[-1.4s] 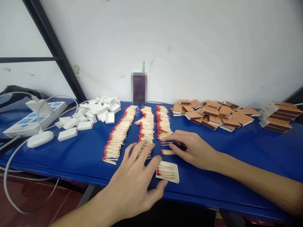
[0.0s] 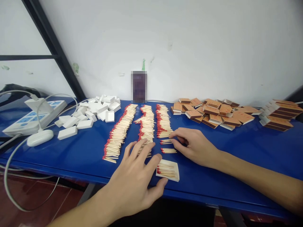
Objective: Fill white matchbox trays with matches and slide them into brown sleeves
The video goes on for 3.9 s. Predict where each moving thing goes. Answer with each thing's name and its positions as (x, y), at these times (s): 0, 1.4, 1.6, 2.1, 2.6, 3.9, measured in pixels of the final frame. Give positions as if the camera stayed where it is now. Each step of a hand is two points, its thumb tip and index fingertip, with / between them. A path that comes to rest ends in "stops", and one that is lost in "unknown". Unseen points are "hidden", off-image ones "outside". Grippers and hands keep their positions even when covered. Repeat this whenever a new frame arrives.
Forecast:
right hand: (172, 139)/(170, 142) (172, 139)/(170, 142) (173, 140)/(170, 144) (173, 143)/(167, 145) stops

